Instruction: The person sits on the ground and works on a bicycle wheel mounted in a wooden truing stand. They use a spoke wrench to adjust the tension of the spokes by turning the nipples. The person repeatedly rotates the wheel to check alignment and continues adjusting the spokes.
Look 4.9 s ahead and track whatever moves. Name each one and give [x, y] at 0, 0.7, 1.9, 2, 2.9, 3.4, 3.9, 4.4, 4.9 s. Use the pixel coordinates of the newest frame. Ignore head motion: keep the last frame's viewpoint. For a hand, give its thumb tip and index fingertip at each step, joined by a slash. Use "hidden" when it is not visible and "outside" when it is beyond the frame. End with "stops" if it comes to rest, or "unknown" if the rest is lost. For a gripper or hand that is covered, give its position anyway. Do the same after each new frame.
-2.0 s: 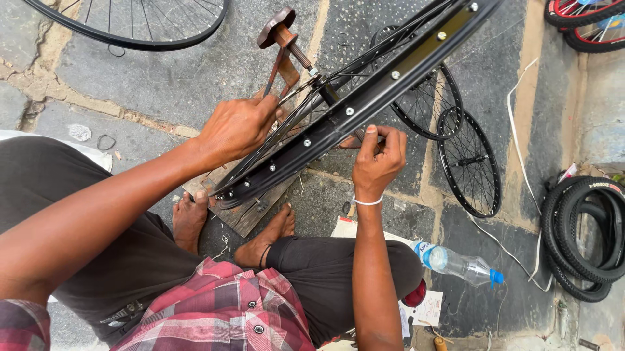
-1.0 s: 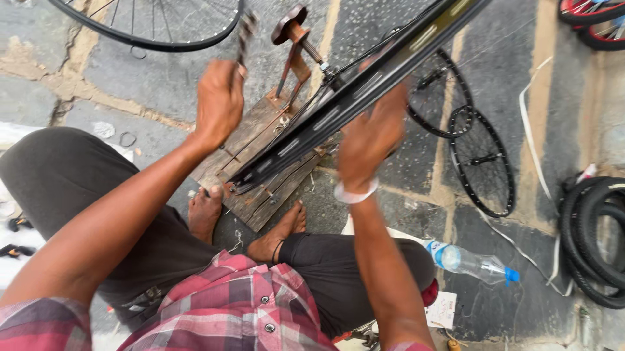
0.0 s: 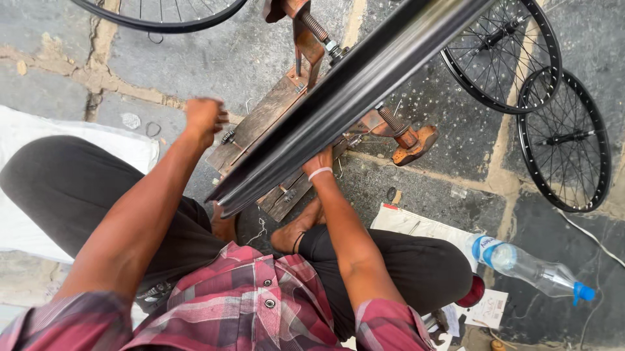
black bicycle wheel with wide rim: [352, 88] [352, 88] [312, 100] [312, 101] [313, 102] [308, 99] [304, 104] [312, 118] [335, 114]
round silver spoke wrench: hidden [326, 162] [252, 188] [253, 188] [254, 187] [252, 212] [244, 214] [256, 178] [301, 164]
left hand: [221, 98]/[225, 102] [270, 118]/[252, 130] [252, 116]/[242, 122] [252, 118]/[240, 123] [256, 113]/[241, 124] [250, 116]/[240, 118] [251, 118]/[242, 119] [251, 114]/[245, 118] [247, 134]/[245, 127]
right hand: [299, 147]/[303, 140] [325, 163]/[326, 165] [243, 182]/[257, 187] [243, 182]/[256, 186] [247, 183]/[259, 186] [237, 201]/[259, 209] [233, 199]/[251, 209] [247, 179]/[258, 174] [287, 170]/[296, 163]

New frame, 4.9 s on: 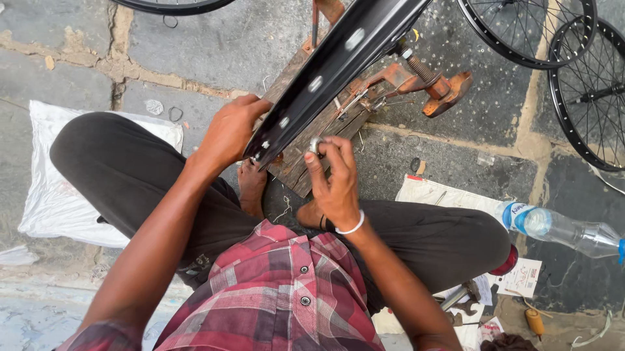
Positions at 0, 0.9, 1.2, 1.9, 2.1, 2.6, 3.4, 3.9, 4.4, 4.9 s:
black bicycle wheel with wide rim: [337, 68] [387, 44] [416, 25] [422, 36] [431, 22] [434, 24] [458, 19] [463, 14] [472, 21] [490, 43]
round silver spoke wrench: [316, 146] [330, 151] [369, 119] hidden hidden hidden [417, 76] [389, 96] hidden hidden
left hand: [264, 121]/[261, 115] [315, 167]/[302, 100] [340, 164]/[333, 81] [360, 150]/[333, 80] [353, 147]/[330, 74] [353, 147]/[342, 87] [377, 141]/[367, 45] [369, 145]/[361, 76] [383, 162]/[390, 88] [394, 172]/[393, 79]
right hand: [302, 153]/[312, 146] [287, 149]/[330, 112] [354, 129]/[378, 64] [376, 99]/[395, 71] [372, 118]/[359, 67] [339, 95]/[327, 67] [392, 101]/[419, 72] [365, 103]/[374, 60] [388, 108]/[418, 69] [389, 107]/[439, 83]

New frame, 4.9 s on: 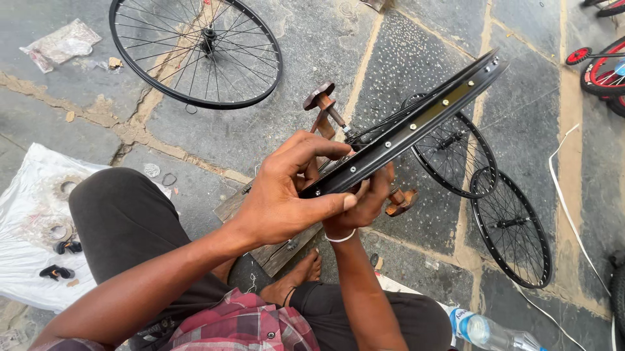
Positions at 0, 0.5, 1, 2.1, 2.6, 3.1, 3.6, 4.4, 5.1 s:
black bicycle wheel with wide rim: [391, 137] [392, 126] [385, 124] [314, 135] [326, 134] [317, 140] [329, 144] [328, 135] [311, 151]
round silver spoke wrench: hidden hidden hidden [286, 199] [319, 190] [308, 171] [327, 182] [341, 165] [351, 153]
left hand: [347, 202]/[347, 150] [340, 203]/[338, 157] [339, 198]/[333, 145] [263, 178]/[275, 185] [302, 200]/[286, 173] [295, 191]/[285, 163] [317, 204]/[316, 173] [328, 186]/[324, 153] [360, 171]/[346, 124]
right hand: [345, 172]/[374, 162] [343, 183]/[350, 146] [334, 157]/[357, 154] [282, 214]/[287, 196] [310, 201]/[324, 188] [307, 191]/[302, 156] [323, 185]/[335, 171] [325, 173]/[334, 148] [360, 160]/[352, 160]

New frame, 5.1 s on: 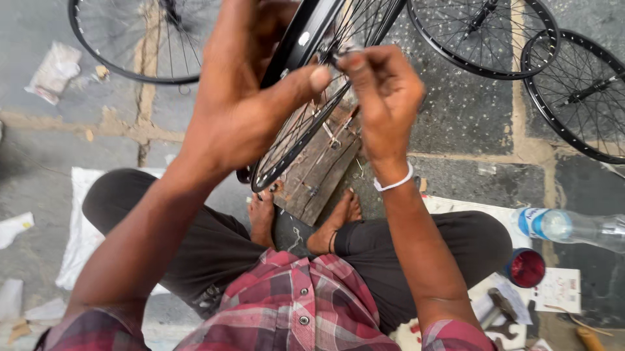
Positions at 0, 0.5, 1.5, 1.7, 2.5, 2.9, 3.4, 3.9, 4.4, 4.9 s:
black bicycle wheel with wide rim: [317, 68] [314, 82] [322, 82] [322, 82] [312, 76] [316, 63] [308, 82] [308, 66] [336, 23] [335, 41]
round silver spoke wrench: [346, 56] hidden hidden hidden hidden hidden hidden [325, 141] hidden hidden
left hand: [330, 78]/[297, 10] [199, 141]/[219, 144] [281, 166]/[270, 150] [281, 165]/[272, 153] [266, 151]/[252, 139] [296, 106]/[271, 63] [276, 164]/[268, 156] [242, 163]/[224, 127] [274, 151]/[238, 91] [248, 116]/[257, 130]
right hand: [356, 62]/[352, 65] [315, 146]/[331, 161] [311, 136]/[330, 156] [311, 137]/[331, 157] [311, 138]/[328, 160] [317, 142]/[330, 156] [307, 135]/[325, 155] [312, 149]/[323, 147] [269, 122]/[270, 94] [283, 169]/[291, 144]

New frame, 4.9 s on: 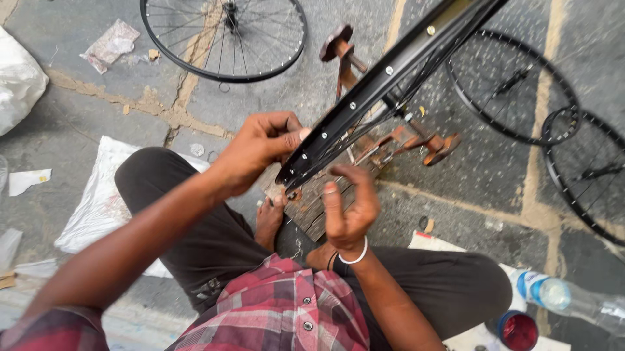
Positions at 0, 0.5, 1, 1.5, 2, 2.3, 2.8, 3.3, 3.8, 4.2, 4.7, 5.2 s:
black bicycle wheel with wide rim: [381, 88] [346, 132] [318, 139] [358, 155] [365, 159] [349, 152] [354, 142] [351, 142] [325, 122] [324, 121] [324, 128] [319, 128]
round silver spoke wrench: hidden hidden hidden hidden hidden hidden hidden hidden hidden hidden [311, 165] [305, 177]
left hand: [303, 133]/[304, 146] [306, 175]/[309, 177] [289, 201]/[283, 189] [317, 191]/[315, 202] [302, 197]/[298, 187] [290, 195]/[285, 184] [291, 189]/[299, 199] [295, 189]/[298, 195] [288, 153]/[286, 154] [300, 149]/[292, 138] [312, 161]/[310, 156] [309, 177]/[302, 167]
right hand: [319, 183]/[330, 163] [286, 209]/[299, 196] [297, 196]/[306, 183] [291, 221]/[297, 208] [293, 214]/[299, 205] [297, 212]/[304, 198] [285, 217]/[293, 206] [298, 209]/[304, 194] [300, 197]/[310, 183] [291, 200]/[301, 189] stops

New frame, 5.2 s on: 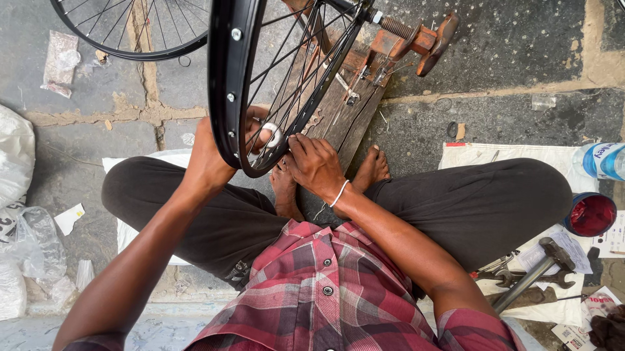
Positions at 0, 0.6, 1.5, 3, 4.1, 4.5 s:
black bicycle wheel with wide rim: [285, 63] [290, 65] [293, 60] [317, 61] outside [315, 20]
round silver spoke wrench: [270, 135] [267, 146] hidden [283, 165] [304, 93] [321, 38]
left hand: [271, 134]/[265, 123] [257, 135]/[267, 133] [280, 156]/[257, 146] [247, 154]/[258, 160] [239, 105]/[223, 62] [238, 78]/[232, 44]
right hand: [287, 156]/[294, 137] [287, 156]/[293, 139] [289, 154]/[294, 134] [280, 175]/[287, 165] [268, 82]/[270, 62] [319, 74]/[333, 48]

